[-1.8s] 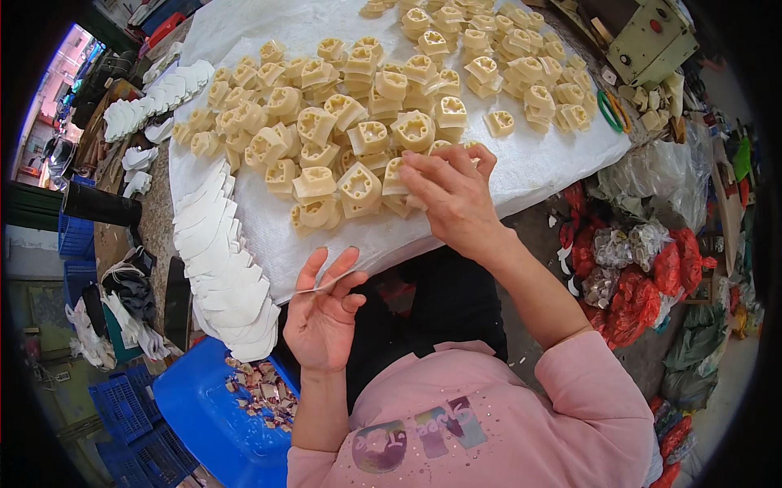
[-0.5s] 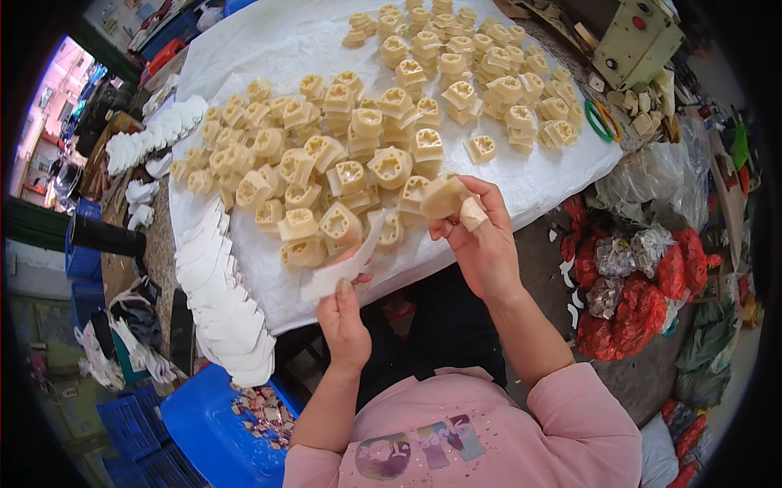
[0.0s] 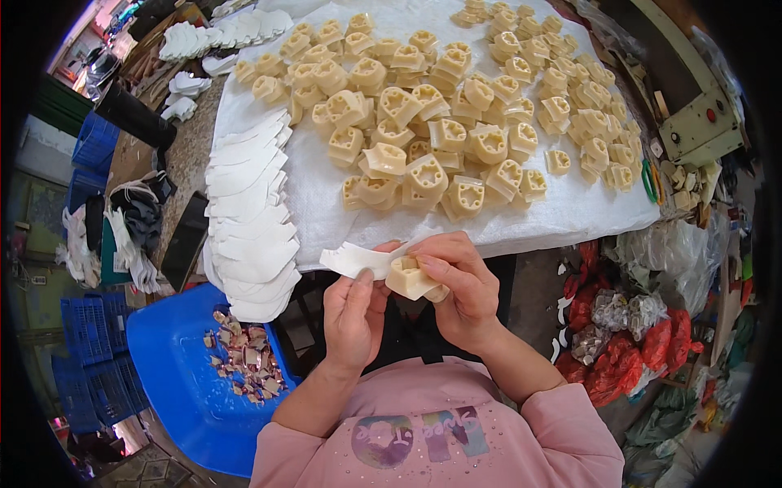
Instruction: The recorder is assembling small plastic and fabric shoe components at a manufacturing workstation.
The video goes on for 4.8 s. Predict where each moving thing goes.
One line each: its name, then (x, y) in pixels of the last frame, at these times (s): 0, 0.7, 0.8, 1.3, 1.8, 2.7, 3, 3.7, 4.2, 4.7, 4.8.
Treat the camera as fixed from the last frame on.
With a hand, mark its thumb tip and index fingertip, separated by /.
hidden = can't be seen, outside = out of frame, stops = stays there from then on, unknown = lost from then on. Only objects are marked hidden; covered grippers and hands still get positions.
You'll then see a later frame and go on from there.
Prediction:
beige plastic shoe heel: (411, 277) (403, 282) (400, 276) (398, 279) (407, 285) (370, 279) (402, 312) (405, 295) (416, 307) (408, 295) (411, 297)
white-backed metallic pink strip: (365, 259) (383, 270) (377, 269) (380, 286) (397, 280) (382, 257) (424, 285) (403, 284) (415, 311) (406, 280) (409, 280)
left hand: (363, 270)/(387, 243) (375, 293)/(391, 262) (380, 289)/(391, 259) (379, 288)/(382, 271) (384, 294)/(385, 269) (366, 294)/(366, 290) (400, 319)/(391, 319) (392, 305)/(389, 302) (408, 311)/(403, 313) (400, 291)/(395, 286) (402, 293)/(397, 287)
right hand: (421, 277)/(417, 260) (413, 279)/(411, 268) (412, 279)/(410, 265) (414, 297)/(412, 297) (416, 292)/(410, 283) (408, 317)/(414, 289) (436, 294)/(422, 284) (423, 300)/(409, 282) (406, 295)/(398, 272) (414, 288)/(412, 275) (418, 288)/(418, 283)

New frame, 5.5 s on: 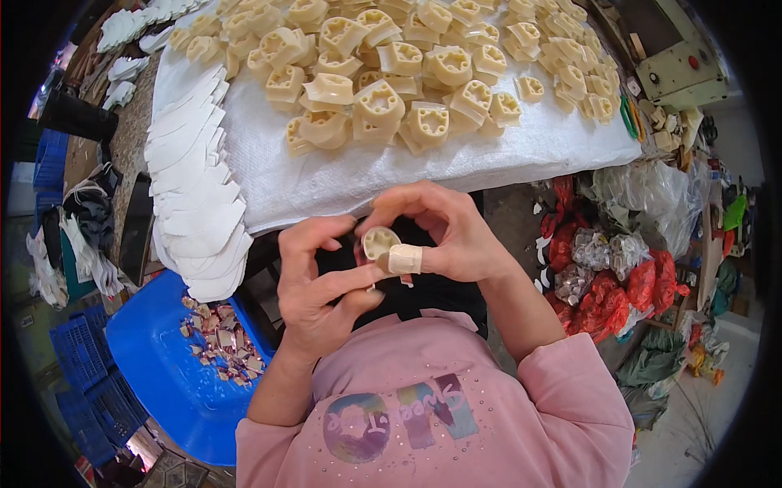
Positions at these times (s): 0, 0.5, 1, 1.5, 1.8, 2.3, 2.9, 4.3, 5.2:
beige plastic shoe heel: (380, 245) (360, 256) (359, 264) (342, 244) (335, 241) (346, 244) (355, 250) hidden hidden
white-backed metallic pink strip: (363, 249) (348, 237) (341, 237) (335, 236) (324, 235) (340, 227) (345, 237) hidden hidden
white-backed metallic pink strip: hidden hidden hidden hidden hidden hidden (202, 238) (202, 238) (264, 232)
left hand: (372, 286)/(371, 259) (341, 253)/(346, 209) (347, 272)/(348, 216) (331, 240)/(330, 202) (355, 253)/(298, 192) (354, 255)/(330, 218) (374, 250)/(338, 232) (192, 320)/(163, 313) (259, 241)/(289, 216)
right hand: (387, 262)/(373, 204) (371, 265)/(364, 227) (354, 257)/(348, 260) (358, 250)/(333, 221) (346, 245)/(351, 207) (357, 207)/(354, 221) (367, 223)/(346, 222) (274, 217)/(239, 203) (325, 243)/(308, 227)

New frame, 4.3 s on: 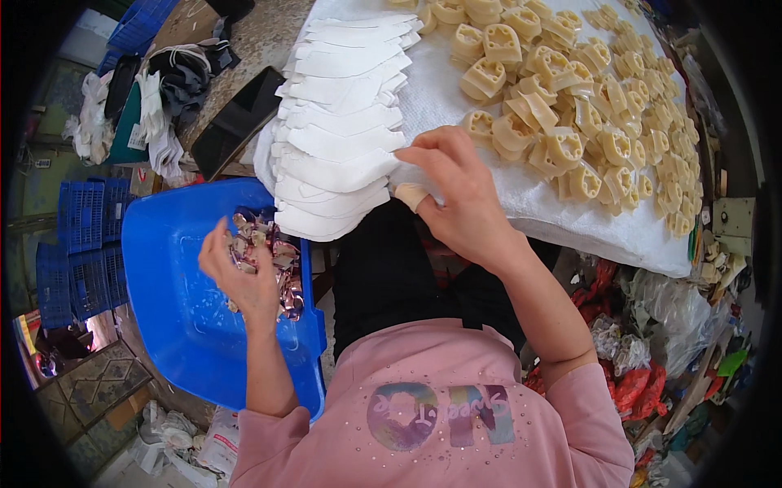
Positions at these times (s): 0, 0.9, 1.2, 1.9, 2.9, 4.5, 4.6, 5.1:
beige plastic shoe heel: (582, 183) (582, 183) (582, 183) (583, 211) (515, 251) (502, 256) (501, 254) (498, 247)
white-backed metallic pink strip: (341, 171) (430, 201) (475, 197) (527, 195) (483, 218) (498, 246) (498, 245) (491, 242)
left hand: (252, 244)/(223, 223) (428, 208)/(446, 195) (467, 197)/(488, 186) (522, 199)/(539, 191) (464, 235)/(494, 212) (493, 254)/(492, 241) (496, 253)/(492, 242) (493, 256)/(497, 256)
right hand: (421, 188)/(403, 157) (468, 237)/(475, 218) (567, 203)/(589, 179) (579, 235)/(599, 217) (509, 249)/(544, 247) (500, 267)/(510, 261) (501, 268)/(509, 261) (499, 265)/(509, 253)

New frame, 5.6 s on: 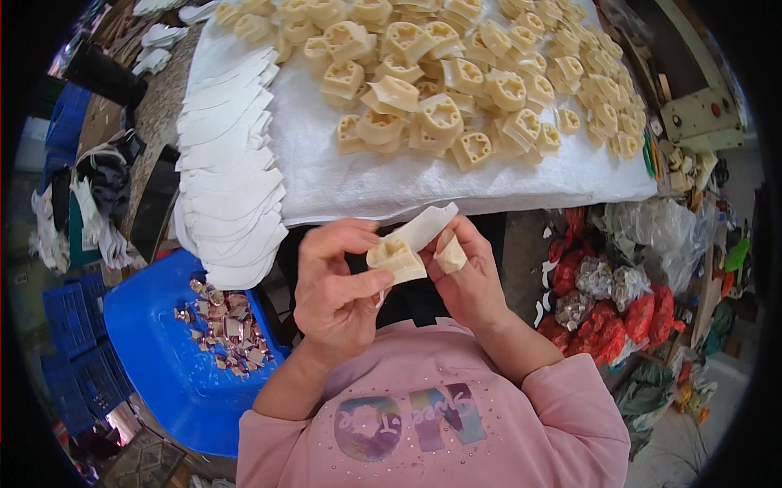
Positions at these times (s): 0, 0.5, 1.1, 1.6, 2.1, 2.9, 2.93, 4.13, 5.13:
beige plastic shoe heel: (397, 260) (409, 246) (410, 272) (410, 251) (420, 252) (399, 262) (399, 261) (394, 239) (406, 252)
white-backed metallic pink strip: (422, 228) (414, 235) (417, 260) (405, 231) (406, 243) (384, 245) (384, 243) (380, 227) (400, 267)
left hand: (390, 272)/(388, 271) (403, 269)/(407, 257) (406, 278)/(403, 283) (403, 245)/(393, 235) (413, 250)/(398, 244) (392, 262)/(391, 205) (391, 265)/(384, 205) (377, 238)/(371, 183) (404, 266)/(402, 226)
right hand: (440, 241)/(424, 229) (438, 249)/(411, 236) (417, 274)/(405, 235) (420, 242)/(408, 225) (412, 245)/(423, 240) (397, 292)/(399, 233) (393, 295)/(395, 235) (406, 233)/(384, 203) (415, 237)/(412, 236)

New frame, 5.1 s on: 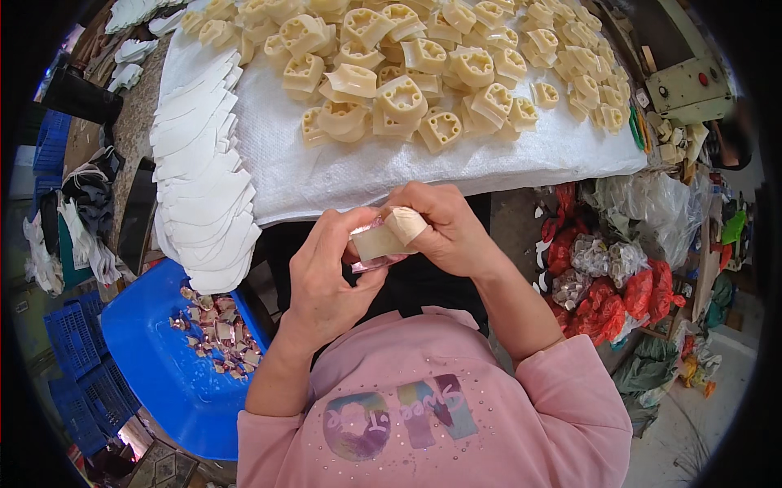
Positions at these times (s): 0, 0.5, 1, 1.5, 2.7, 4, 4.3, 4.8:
beige plastic shoe heel: (380, 242) (379, 238) (373, 228) (270, 258) hidden hidden hidden hidden
white-backed metallic pink strip: (375, 257) (369, 227) (365, 210) (271, 241) hidden hidden hidden hidden
beige plastic shoe heel: (440, 129) (440, 129) (440, 129) (440, 129) (440, 129) (448, 146) (475, 146) (395, 214)
white-backed metallic pink strip: hidden hidden hidden (209, 221) (192, 204) (341, 186) (329, 186) (318, 202)
left hand: (381, 256)/(373, 216) (403, 241)/(367, 221) (394, 226)/(355, 215) (287, 258)/(247, 248) (269, 234)/(250, 193) (331, 194)/(354, 165) (330, 203)/(337, 166) (303, 213)/(332, 182)
right hand: (387, 226)/(386, 225) (391, 212)/(374, 204) (391, 209)/(371, 195) (332, 201)/(308, 191) (249, 172)/(220, 164) (466, 177)/(448, 142) (475, 165)/(485, 146) (399, 229)/(412, 195)

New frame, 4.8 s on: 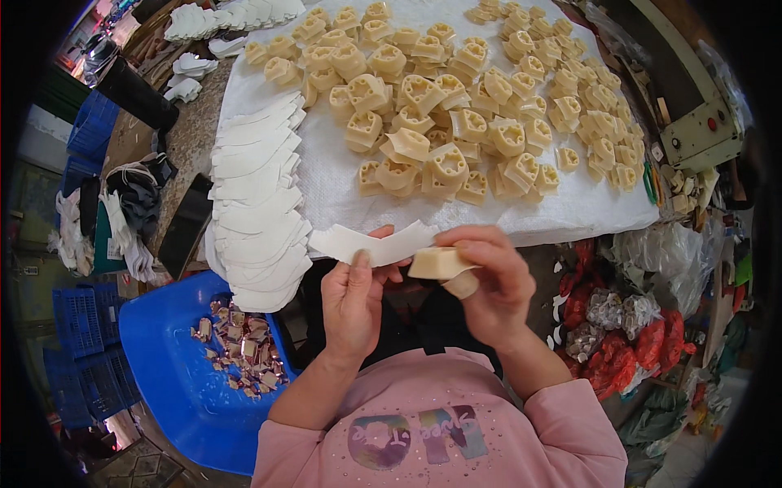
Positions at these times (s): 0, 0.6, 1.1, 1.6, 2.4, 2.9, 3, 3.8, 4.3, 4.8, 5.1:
beige plastic shoe heel: (439, 264) (409, 281) (401, 266) (401, 259) (409, 279) (402, 285) (412, 293) (416, 297) (403, 277) (415, 279) (405, 268)
white-backed metallic pink strip: (371, 246) (368, 265) (377, 260) (387, 266) (398, 276) (424, 258) (423, 269) (425, 287) (399, 265) (411, 262) (421, 274)
left hand: (359, 254)/(384, 230) (371, 281)/(395, 253) (362, 269)/(369, 252) (387, 279)/(388, 260) (408, 283)/(403, 280) (398, 297)/(394, 293) (403, 305)/(403, 300) (408, 304)/(401, 309) (401, 285)/(392, 275) (414, 276)/(407, 272) (404, 284)/(398, 278)
right hand: (442, 276)/(457, 250) (416, 277)/(420, 269) (420, 281)/(414, 273) (424, 272)/(414, 265) (423, 293)/(414, 275) (450, 265)/(431, 253) (455, 265)/(434, 255) (426, 291)/(411, 260) (429, 256)/(413, 229) (416, 275)/(420, 264) (445, 271)/(430, 248)

